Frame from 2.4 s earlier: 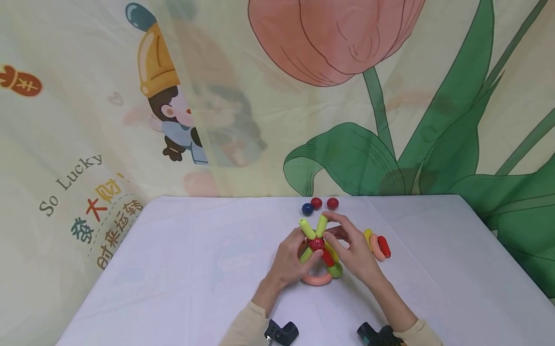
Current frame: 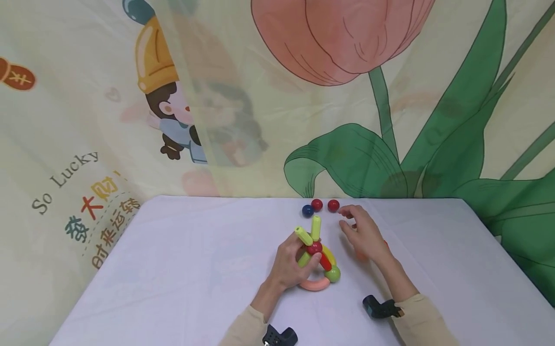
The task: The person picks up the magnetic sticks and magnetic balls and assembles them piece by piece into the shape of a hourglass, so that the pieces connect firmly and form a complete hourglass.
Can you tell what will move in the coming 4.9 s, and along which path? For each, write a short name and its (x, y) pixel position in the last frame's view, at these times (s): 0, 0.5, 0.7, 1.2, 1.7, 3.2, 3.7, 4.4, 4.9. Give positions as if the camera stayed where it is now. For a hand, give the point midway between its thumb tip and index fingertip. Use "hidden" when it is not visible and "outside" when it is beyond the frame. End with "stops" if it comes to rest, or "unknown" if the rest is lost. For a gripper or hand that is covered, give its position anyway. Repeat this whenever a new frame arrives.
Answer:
red magnetic ball: (333, 206) (333, 206) (333, 206) (332, 206) (334, 207) (328, 204) (321, 204) (302, 215) (296, 220)
right hand: (339, 218) (336, 209) (333, 206) (330, 206) (331, 207) (327, 202) (321, 205) (302, 218) (294, 224)

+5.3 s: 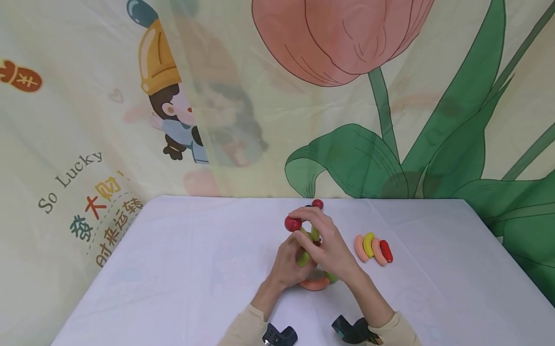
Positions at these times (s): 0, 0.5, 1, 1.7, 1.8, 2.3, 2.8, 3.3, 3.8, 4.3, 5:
blue magnetic ball: (308, 211) (308, 211) (308, 211) (308, 211) (308, 211) (308, 211) (308, 211) (308, 211) (308, 211) (323, 220) (325, 216)
right hand: (291, 227) (291, 227) (292, 226) (306, 215) (308, 213) (318, 206) (318, 206) (312, 219) (305, 223) (316, 221) (321, 217)

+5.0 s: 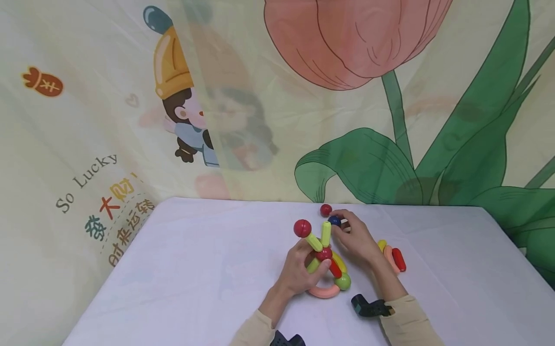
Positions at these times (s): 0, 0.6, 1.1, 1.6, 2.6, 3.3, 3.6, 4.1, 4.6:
blue magnetic ball: (335, 221) (335, 217) (336, 216) (337, 213) (329, 211) stops
right hand: (331, 222) (331, 215) (333, 215) (336, 212) (329, 214) (346, 215) (348, 217) (355, 225) (365, 241)

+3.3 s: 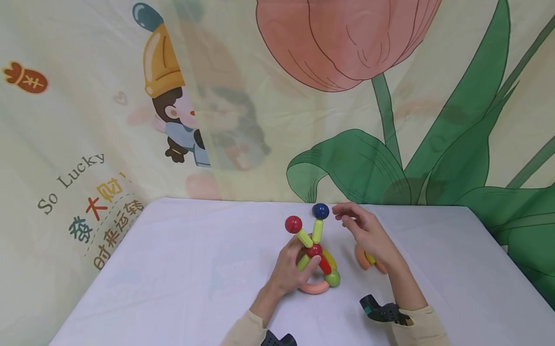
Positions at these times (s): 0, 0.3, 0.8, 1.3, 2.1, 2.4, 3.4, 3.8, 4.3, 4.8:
pink curved magnetic stick: (360, 257) (360, 257) (360, 257) (360, 257) (358, 254) (355, 254) (345, 243) (342, 233) (343, 224) (340, 217)
right hand: (337, 215) (339, 217) (345, 225) (356, 241) (354, 253) (352, 253) (342, 244) (341, 235) (340, 222) (338, 214)

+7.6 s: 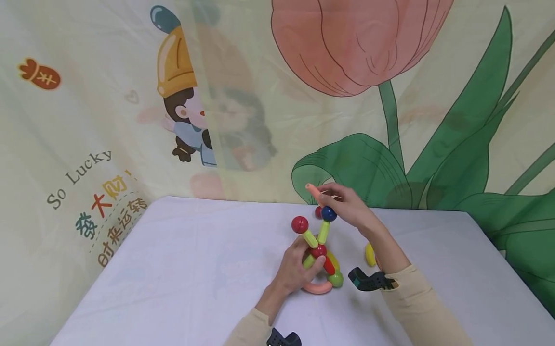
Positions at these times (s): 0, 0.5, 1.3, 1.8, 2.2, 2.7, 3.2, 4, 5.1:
pink curved magnetic stick: (317, 193) (315, 197) (312, 209) stops
short red magnetic stick: hidden hidden hidden hidden hidden (391, 264) (391, 264) (390, 260) (394, 248)
right hand: (316, 195) (311, 197) (310, 211) (313, 209) (339, 206) (359, 223) (371, 233) (386, 253) (389, 243)

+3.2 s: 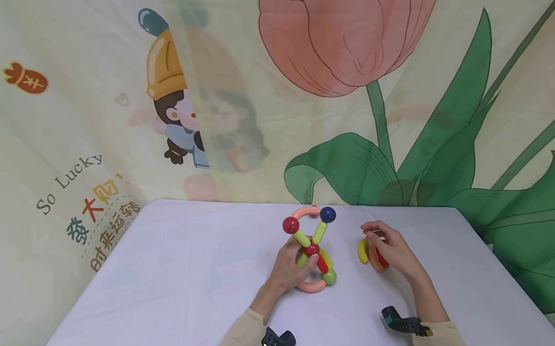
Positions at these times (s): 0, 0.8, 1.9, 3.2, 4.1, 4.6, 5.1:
short red magnetic stick: (382, 259) (382, 257) (385, 244) (360, 239) (348, 237) (344, 238) (338, 240)
right hand: (363, 230) (378, 250) (381, 240) (358, 236) (347, 237) (343, 239) (337, 242)

